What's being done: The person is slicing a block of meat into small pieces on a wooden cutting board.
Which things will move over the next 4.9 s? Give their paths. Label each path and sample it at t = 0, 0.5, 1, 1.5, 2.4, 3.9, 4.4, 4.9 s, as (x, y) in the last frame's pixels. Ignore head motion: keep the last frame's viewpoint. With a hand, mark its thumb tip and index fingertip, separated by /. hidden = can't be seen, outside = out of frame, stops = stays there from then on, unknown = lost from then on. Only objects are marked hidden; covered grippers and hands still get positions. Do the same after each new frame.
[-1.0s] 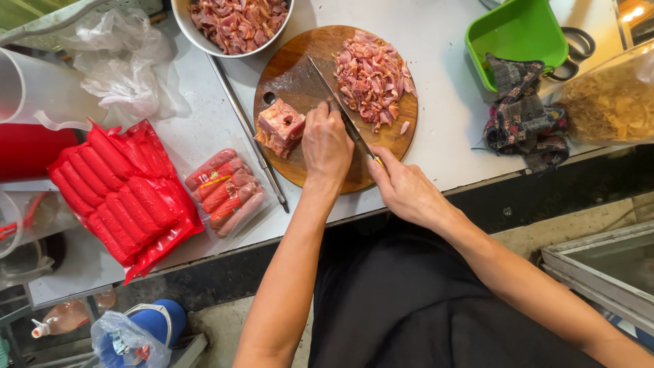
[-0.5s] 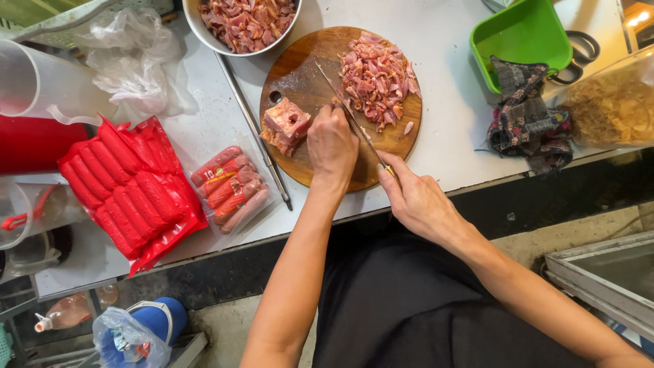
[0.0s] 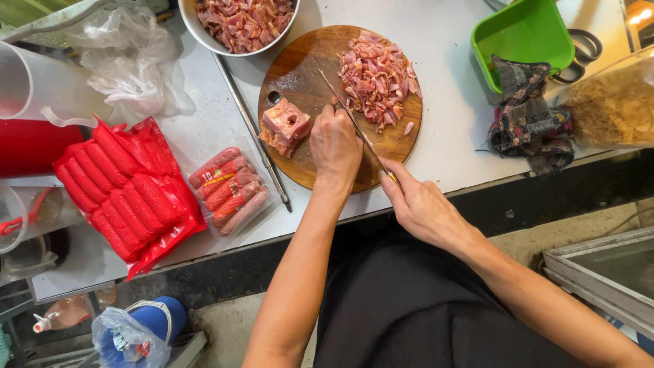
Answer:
kitchen knife with yellow handle: (361, 133) (362, 135) (368, 126) (361, 130) (352, 122) (354, 125) (364, 141) (352, 123)
left hand: (345, 130)/(342, 121) (342, 128)/(342, 120) (341, 116)/(338, 101) (340, 123)/(342, 111) (340, 124)/(339, 110) (339, 119)/(341, 112) stops

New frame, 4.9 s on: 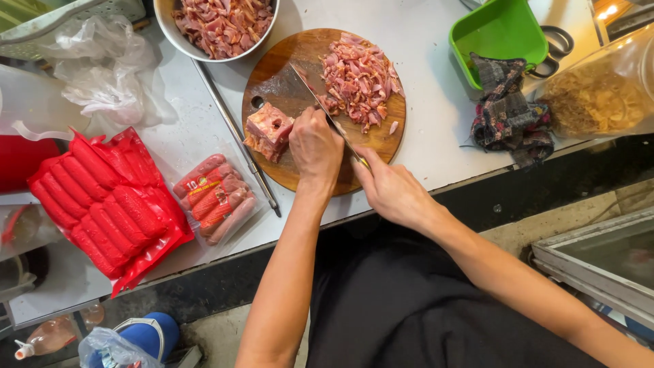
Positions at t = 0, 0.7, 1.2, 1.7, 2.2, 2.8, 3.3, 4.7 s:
kitchen knife with yellow handle: (335, 126) (352, 132) (348, 137) (340, 144) (329, 132) (341, 151) (332, 148) (346, 140)
small piece of pink meat: hidden (320, 118) (306, 127) (315, 122) (317, 124) (319, 128) (318, 124) (325, 116)
left hand: (323, 123)/(324, 119) (313, 118)/(312, 108) (307, 138)/(305, 128) (320, 135)/(317, 121) (323, 139)/(321, 131) (317, 135)/(315, 125) (318, 144)/(315, 135) (329, 133)/(329, 122)
right hand: (362, 172)/(361, 151) (376, 177)/(374, 158) (373, 178)/(371, 164) (367, 185)/(363, 165) (357, 172)/(352, 154) (366, 192)/(363, 173) (360, 186)/(358, 163) (371, 182)/(369, 162)

